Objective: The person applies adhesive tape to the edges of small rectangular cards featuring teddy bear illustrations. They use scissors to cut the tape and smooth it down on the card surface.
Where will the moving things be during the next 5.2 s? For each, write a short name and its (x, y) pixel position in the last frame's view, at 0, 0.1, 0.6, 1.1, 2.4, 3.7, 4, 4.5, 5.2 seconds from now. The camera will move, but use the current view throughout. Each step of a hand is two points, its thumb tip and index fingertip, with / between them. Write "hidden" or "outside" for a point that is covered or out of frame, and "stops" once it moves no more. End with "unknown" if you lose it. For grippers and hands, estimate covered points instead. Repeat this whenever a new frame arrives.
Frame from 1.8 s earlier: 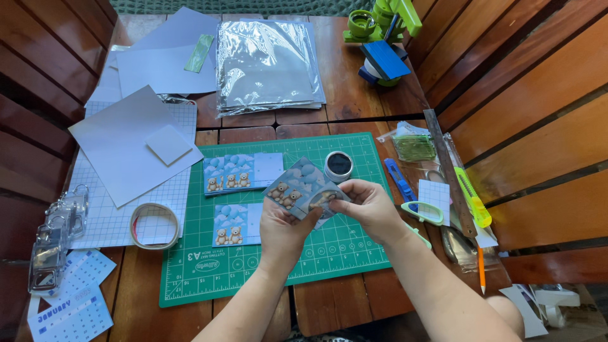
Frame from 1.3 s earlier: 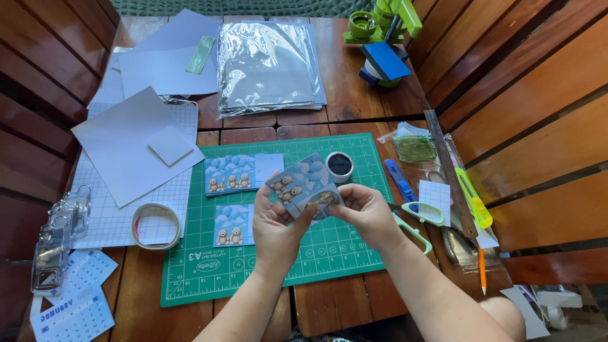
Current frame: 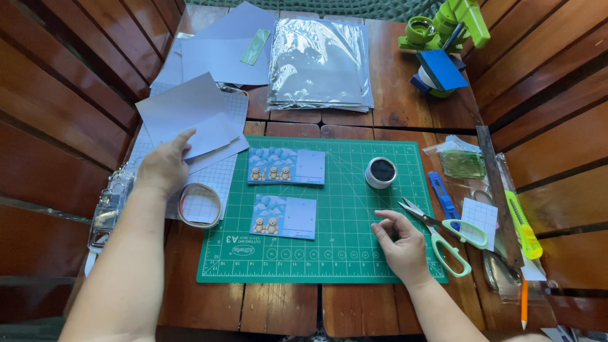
round photo badge: (382, 170) (382, 170) (382, 170) (380, 172) (347, 217) (339, 241) (336, 238) (332, 237) (335, 234)
small piece of white adhesive tape: hidden hidden hidden hidden hidden (330, 199) (332, 201) (389, 197) (364, 231)
left hand: (180, 161)/(193, 131) (181, 171)/(192, 131) (253, 201)/(249, 175) (287, 221)/(286, 196) (340, 239)/(329, 203) (340, 235)/(329, 194) (339, 233)/(332, 196) (332, 243)/(334, 238) (343, 236)/(328, 226)
right hand: (375, 228)/(375, 215) (374, 227)/(375, 214) (394, 198)/(402, 185) (380, 185)/(371, 163) (349, 236)/(345, 200) (338, 203)/(334, 197) (335, 203)/(336, 203) (391, 202)/(391, 200) (371, 234)/(364, 234)

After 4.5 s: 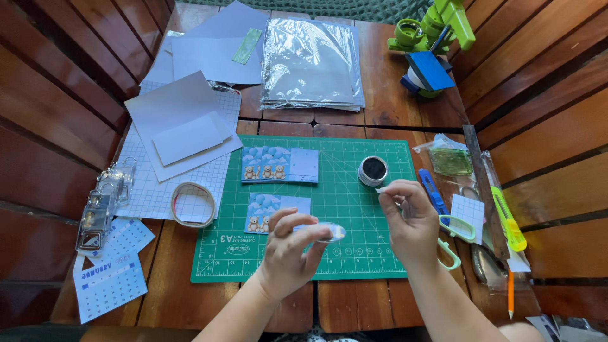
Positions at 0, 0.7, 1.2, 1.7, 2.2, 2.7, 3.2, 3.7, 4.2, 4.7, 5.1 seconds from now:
small piece of white adhesive tape: (381, 191) (357, 224) (332, 218) (329, 217) (327, 217) (325, 215) (326, 215) hidden hidden hidden hidden
left hand: (326, 237)/(328, 232) (336, 230)/(322, 221) (332, 224)/(318, 207) (336, 223)/(315, 207) (335, 223)/(315, 208) (334, 221)/(313, 208) (333, 224)/(315, 209) (334, 225)/(313, 211) (332, 221)/(307, 211) (330, 226)/(307, 221) (334, 227)/(307, 223)
right hand: (382, 196)/(382, 194) (364, 227)/(358, 227) (341, 219)/(336, 218) (337, 219)/(335, 218) (335, 218)/(333, 218) (333, 215)/(332, 215) (333, 216)/(331, 211) (336, 217)/(330, 215) (336, 215)/(329, 212) (336, 217)/(333, 219) (359, 220)/(359, 213)

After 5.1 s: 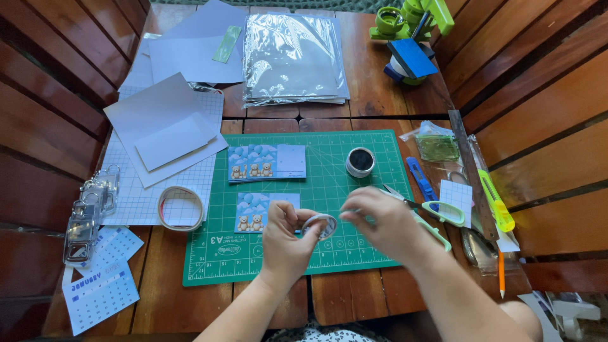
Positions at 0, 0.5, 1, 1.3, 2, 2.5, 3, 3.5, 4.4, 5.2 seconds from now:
round photo badge: (319, 227) (306, 219) (305, 221) (305, 221) (306, 222) (304, 223) (304, 222) (311, 220) (311, 222) (314, 214)
scissors with pale green handles: (424, 212) (420, 208) (464, 167) (453, 162) (458, 174) stops
left hand: (323, 222)/(295, 220) (308, 213)/(283, 211) (308, 214)/(283, 213) (307, 214)/(283, 212) (308, 219)/(286, 216) (309, 217)/(283, 215) (309, 215)/(284, 214) (313, 220)/(290, 212) (310, 220)/(291, 215) (309, 217)/(298, 208)
right hand: (347, 214)/(347, 206) (401, 209)/(401, 198) (447, 163)/(444, 152) (446, 161)/(445, 150) (309, 213)/(304, 213) (312, 215)/(312, 212) (311, 214)/(307, 209) (312, 207)/(311, 206) (313, 211)/(310, 210) (322, 210)/(318, 206)

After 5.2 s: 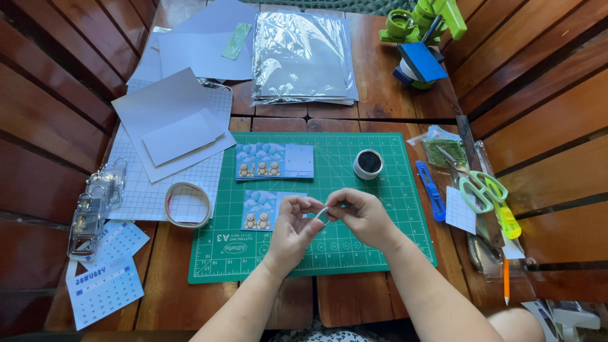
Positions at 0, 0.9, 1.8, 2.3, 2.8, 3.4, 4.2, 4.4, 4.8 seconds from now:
round photo badge: (322, 214) (324, 228) (317, 223) (318, 223) (318, 224) (320, 225) (301, 210) stops
left hand: (318, 216)/(306, 206) (337, 230)/(326, 222) (328, 222)/(320, 219) (331, 222)/(321, 219) (329, 223)/(320, 220) (333, 225)/(324, 222) (307, 208)/(297, 210) (297, 202)/(286, 207) (301, 203)/(291, 206)
right hand: (330, 210)/(327, 206) (338, 210)/(331, 203) (328, 212)/(322, 218) (328, 215)/(325, 216) (327, 211)/(329, 216) (329, 213)/(328, 221) outside/(591, 262) unknown

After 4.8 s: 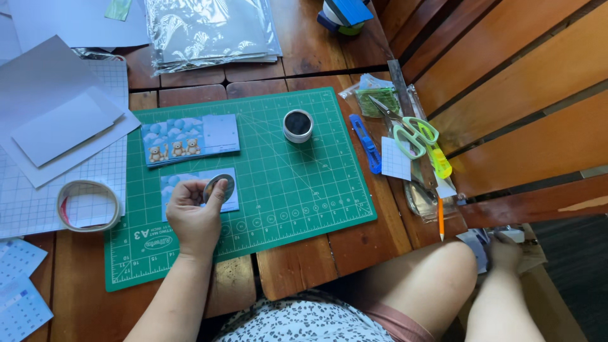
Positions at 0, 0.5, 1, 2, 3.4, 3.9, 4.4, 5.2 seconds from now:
blue teddy bear card: (199, 192) (199, 192) (199, 192) (204, 193) (258, 193) stops
round photo badge: (219, 189) (229, 193) (245, 210) (280, 201) (269, 182) stops
left hand: (223, 182)/(212, 188) (234, 182)/(220, 187) (251, 200)/(239, 201) (215, 223)/(204, 187) (257, 209)/(252, 185) (257, 210)/(254, 183) stops
right hand: (492, 236)/(494, 233) (515, 217)/(526, 210) (238, 235)/(238, 203) (276, 225)/(278, 196) (271, 203)/(270, 178) stops

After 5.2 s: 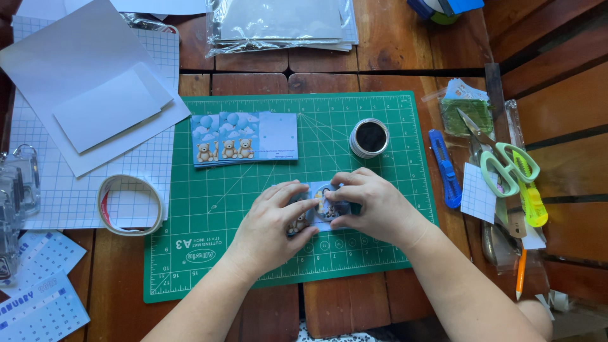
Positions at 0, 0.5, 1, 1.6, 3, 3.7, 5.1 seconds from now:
left hand: (313, 231)/(316, 204) (312, 231)/(316, 204) (312, 230)/(316, 204) (311, 232)/(312, 189) (317, 221)/(321, 201) (333, 210)/(326, 204) (326, 202)/(332, 190)
right hand: (329, 225)/(330, 200) (331, 222)/(329, 198) (332, 221)/(328, 196) (333, 221)/(329, 197) (345, 217)/(332, 203) (338, 217)/(330, 204) (340, 214)/(332, 173)

